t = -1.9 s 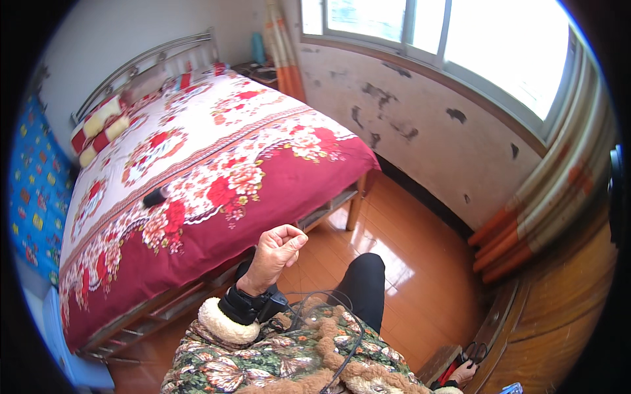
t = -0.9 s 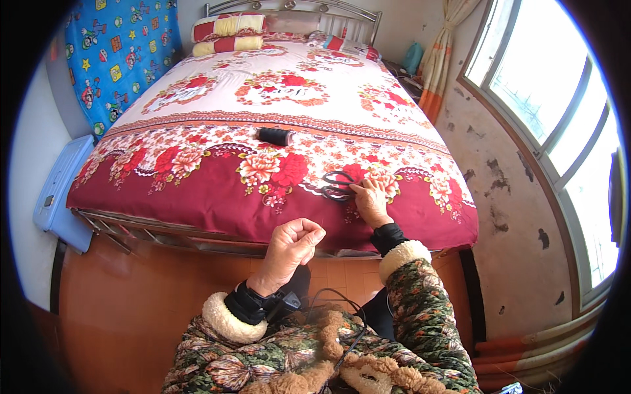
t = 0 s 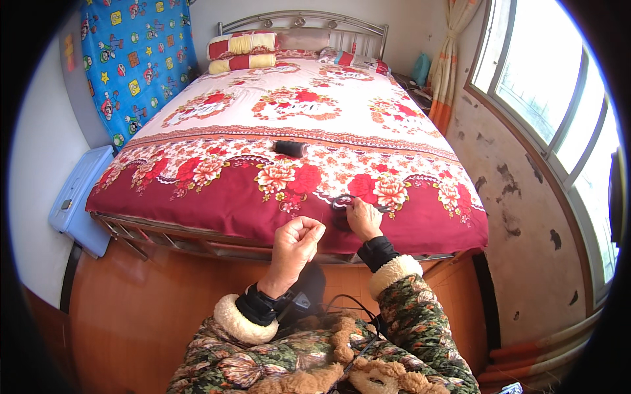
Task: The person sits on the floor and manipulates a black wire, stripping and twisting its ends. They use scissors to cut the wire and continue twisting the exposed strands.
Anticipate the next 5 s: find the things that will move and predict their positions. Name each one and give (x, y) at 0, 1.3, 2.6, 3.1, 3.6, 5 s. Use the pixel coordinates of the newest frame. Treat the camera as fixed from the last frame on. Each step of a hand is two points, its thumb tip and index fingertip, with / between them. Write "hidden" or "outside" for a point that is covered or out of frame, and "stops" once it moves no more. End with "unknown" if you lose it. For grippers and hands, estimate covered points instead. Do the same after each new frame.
black-handled scissors: (342, 205) (360, 218) (378, 324) (380, 321) stops
right hand: (349, 207)/(356, 208) (355, 223)/(361, 220) (361, 318)/(362, 311) (360, 316)/(367, 313) (360, 315)/(369, 316) (363, 317)/(363, 318)

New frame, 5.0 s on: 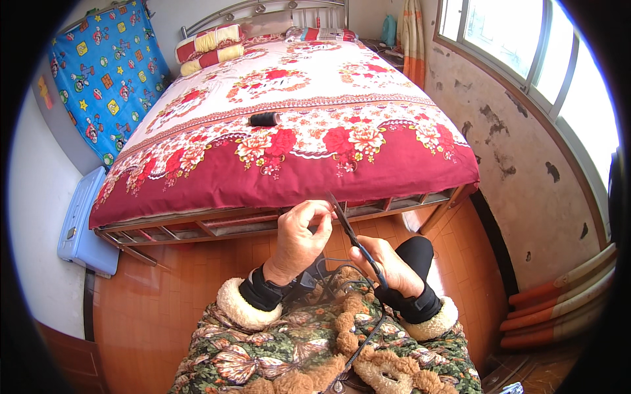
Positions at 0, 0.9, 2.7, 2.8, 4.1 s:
black-handled scissors: (353, 236) (359, 203) (354, 142) stops
thin black thread: (334, 208) (335, 208) hidden hidden (334, 227)
left hand: (327, 215)/(329, 214) (321, 207)/(324, 207) (304, 393)/(317, 385) outside/(316, 387) (327, 224)/(331, 227)
right hand: (348, 251)/(354, 259) (355, 211)/(364, 222) (342, 254)/(339, 248) (342, 255)/(338, 250) (362, 258)/(357, 219)

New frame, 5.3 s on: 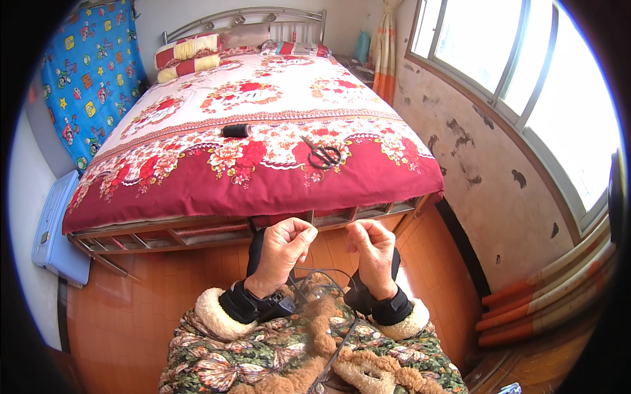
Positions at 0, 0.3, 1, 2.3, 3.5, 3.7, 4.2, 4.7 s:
left hand: (314, 230)/(315, 234) (320, 231)/(322, 235) (328, 238)/(330, 240) outside (312, 246)/(306, 246) (307, 232)/(303, 232) (312, 228)/(309, 229) (312, 231)/(312, 230)
right hand: (352, 227)/(346, 227) (336, 233)/(327, 229) (342, 232)/(333, 230) outside (357, 247)/(360, 244) (338, 233)/(330, 233) (347, 236)/(341, 228) (333, 239)/(335, 209)

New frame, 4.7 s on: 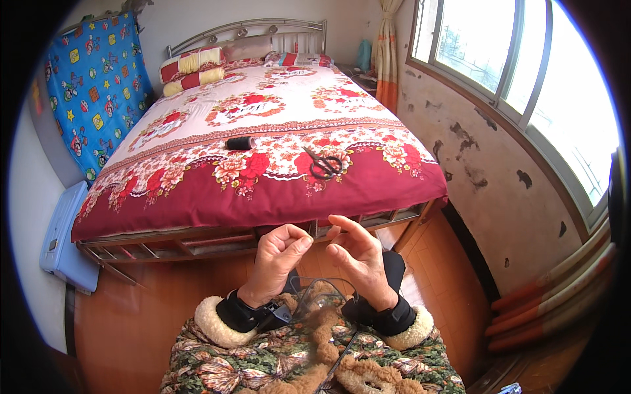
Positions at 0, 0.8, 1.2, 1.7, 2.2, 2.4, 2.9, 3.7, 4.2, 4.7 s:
thin black thread: (317, 238) (331, 236) (334, 244) (332, 249) stops
left hand: (308, 240)/(308, 239) (327, 239)/(330, 240) (328, 243)/(331, 245) (326, 248)/(334, 253) stops
right hand: (328, 247)/(330, 218) (340, 238)/(332, 234) (343, 238)/(339, 244) (340, 244)/(339, 254) (341, 242)/(340, 254) stops

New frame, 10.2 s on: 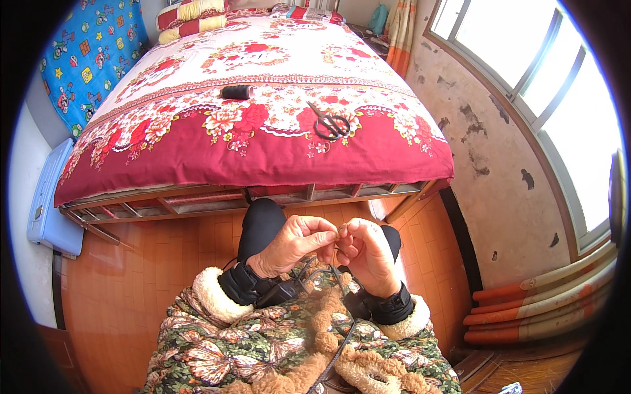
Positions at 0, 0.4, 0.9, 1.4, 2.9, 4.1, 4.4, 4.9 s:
right hand: (355, 223)/(347, 235) (354, 223)/(348, 236) (358, 221)/(349, 232) (355, 222)/(350, 235) (387, 214)/(379, 230) (353, 217)/(341, 218) (355, 224)/(351, 233) (349, 232)/(349, 242)

